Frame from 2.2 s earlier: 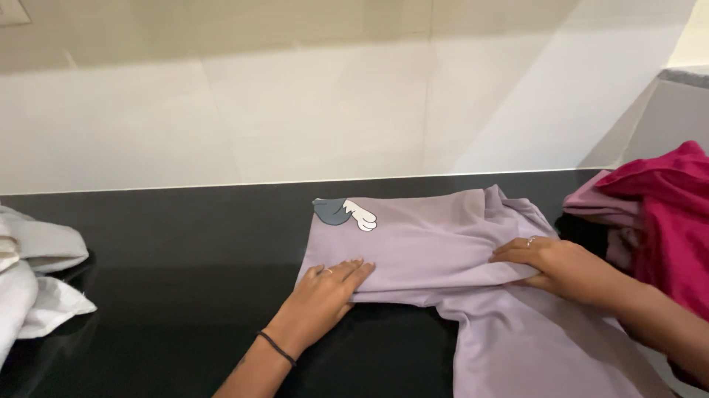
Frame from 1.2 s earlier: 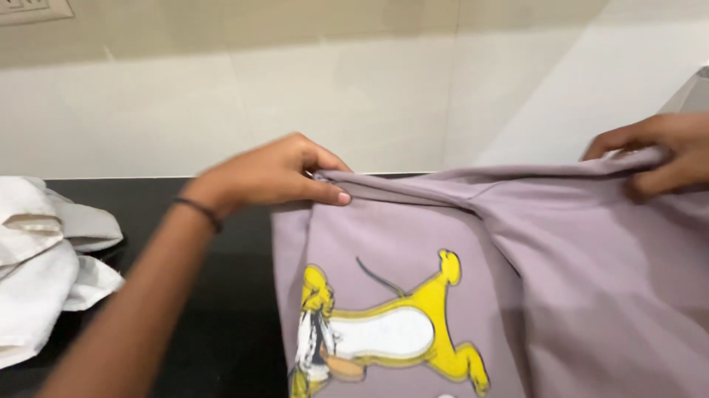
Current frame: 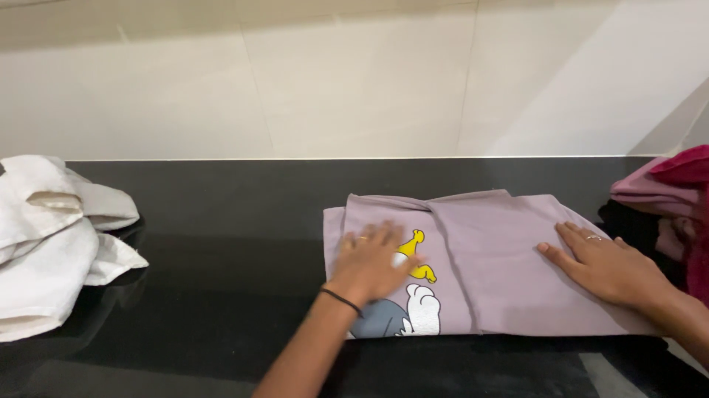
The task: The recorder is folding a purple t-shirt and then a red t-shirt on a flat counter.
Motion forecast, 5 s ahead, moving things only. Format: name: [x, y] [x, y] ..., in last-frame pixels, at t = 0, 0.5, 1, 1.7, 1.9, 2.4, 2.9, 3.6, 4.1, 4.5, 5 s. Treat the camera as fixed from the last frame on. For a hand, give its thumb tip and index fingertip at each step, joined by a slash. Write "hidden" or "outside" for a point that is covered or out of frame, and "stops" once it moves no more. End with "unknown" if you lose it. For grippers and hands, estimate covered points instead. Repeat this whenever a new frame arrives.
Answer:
purple cartoon-print t-shirt: [482, 265] [481, 270] [474, 264] [501, 254] [509, 259] [533, 296] [519, 308] [500, 333] [491, 323] [486, 320] [502, 319]
left hand: [424, 259]/[406, 227] [357, 243]/[320, 247] [351, 222]/[351, 236] [543, 195]/[533, 214] [562, 227]/[563, 246] [496, 239]/[472, 207] [431, 231]/[409, 225] [436, 224]/[448, 234] [396, 199]/[433, 257] [381, 260]/[374, 284] [553, 373]/[507, 304]
right hand: [546, 251]/[567, 226] [553, 253]/[578, 236] [545, 245]/[555, 220] [583, 205]/[530, 218] [572, 219]/[555, 242] [535, 268]/[530, 256] [561, 271]/[564, 260] [490, 320]/[497, 276] [477, 277]/[486, 238] [501, 239]/[500, 237] [537, 215]/[519, 227]

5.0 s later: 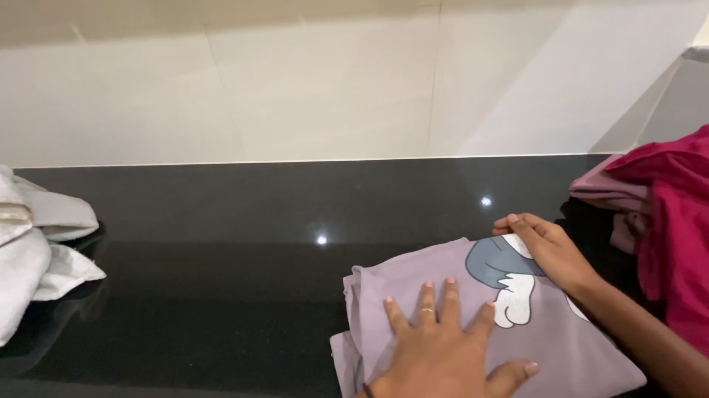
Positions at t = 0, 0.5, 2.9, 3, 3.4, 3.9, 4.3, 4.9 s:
purple cartoon-print t-shirt: [482, 321] [447, 296] [332, 262] [302, 256] [151, 242] [157, 244] [152, 246] [155, 237]
crumpled white cloth: [33, 249] [33, 249] hidden [18, 233] [61, 230] stops
left hand: [531, 371]/[487, 305] [453, 294]/[453, 261] unknown
right hand: [513, 219]/[497, 231] [463, 277]/[448, 251] [402, 317]/[392, 297] [377, 310]/[362, 289] [314, 267]/[299, 245] [424, 298]/[403, 285] [427, 300]/[410, 289] [507, 236]/[499, 207]

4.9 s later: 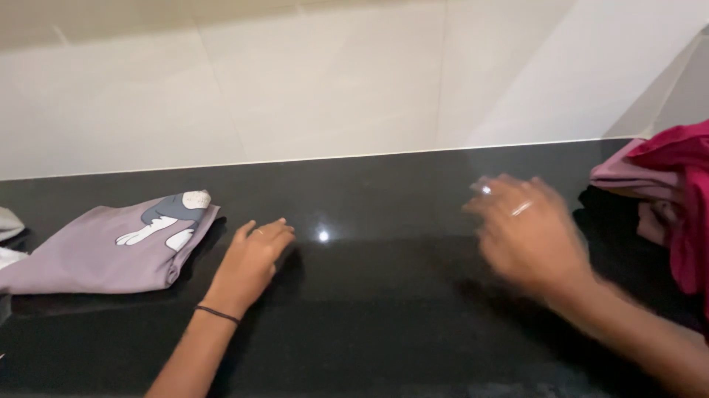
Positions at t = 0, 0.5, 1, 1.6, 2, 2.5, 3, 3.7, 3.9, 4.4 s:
red t-shirt: [687, 177] [649, 168] [600, 157] [385, 282] [421, 245] [411, 246] [451, 267] [449, 245] [449, 242] [495, 294]
left hand: [266, 253]/[285, 237] [262, 255]/[282, 243] [315, 250]/[303, 245] [313, 250]/[305, 240] [296, 229]/[290, 232] [369, 257]/[364, 243] [315, 213]/[327, 213] [343, 245]/[350, 262] [351, 273]/[351, 236] [402, 316]/[401, 329]

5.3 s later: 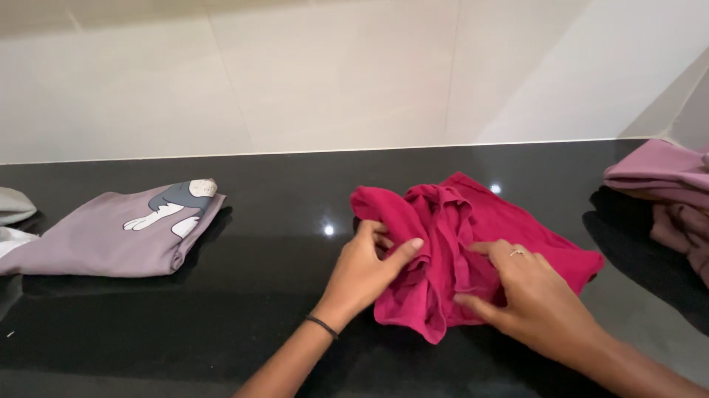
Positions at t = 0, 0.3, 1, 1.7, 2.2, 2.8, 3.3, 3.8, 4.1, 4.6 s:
red t-shirt: [465, 252] [464, 272] [439, 250] [458, 220] [446, 219] [445, 226] [434, 245] [425, 242] [432, 241] [438, 236]
left hand: [413, 241]/[389, 227] [416, 256]/[406, 254] [299, 204]/[277, 201] [299, 225]/[297, 221] [374, 259]/[365, 232] [331, 208]/[328, 211] [421, 284]/[391, 251] [416, 283]/[410, 276] [416, 249]/[404, 242] [307, 258]/[312, 238]
right hand: [462, 298]/[471, 252] [531, 259]/[507, 240] [582, 193]/[566, 195] [628, 211]/[631, 207] [527, 276]/[534, 251] [594, 182]/[578, 187] [540, 260]/[536, 254] [552, 278]/[545, 271] [572, 217]/[564, 212] [644, 256]/[640, 240]

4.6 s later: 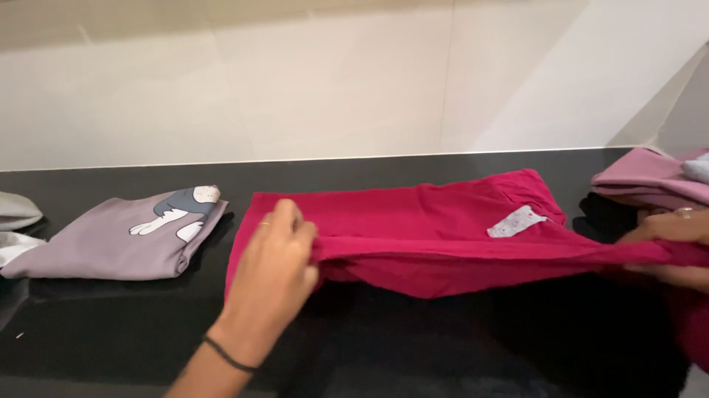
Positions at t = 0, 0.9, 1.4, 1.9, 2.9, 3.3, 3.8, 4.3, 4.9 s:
red t-shirt: [432, 238] [431, 210] [412, 162] [408, 277] [409, 281] [406, 279] [413, 294] [416, 285] [406, 286]
left hand: [302, 260]/[307, 240] [171, 127]/[202, 115] [124, 191]/[150, 158] [279, 306]/[278, 270] [377, 239]/[359, 213] [340, 228]/[322, 207] [302, 222]/[282, 222] [295, 219]/[289, 218] [308, 226]/[284, 209]
right hand: [632, 254]/[628, 238] [655, 220]/[644, 204] unknown

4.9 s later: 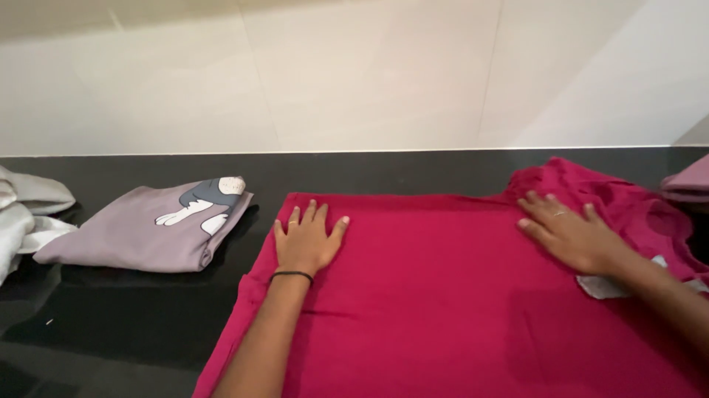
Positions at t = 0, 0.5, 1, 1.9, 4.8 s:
left hand: [345, 221]/[322, 203] [343, 224]/[308, 202] [449, 259]/[430, 226] [354, 232]/[329, 216] [322, 388]/[305, 365]
right hand: [525, 228]/[523, 199] [575, 215]/[608, 174] [489, 255]/[488, 223] [520, 244]/[511, 218] unknown

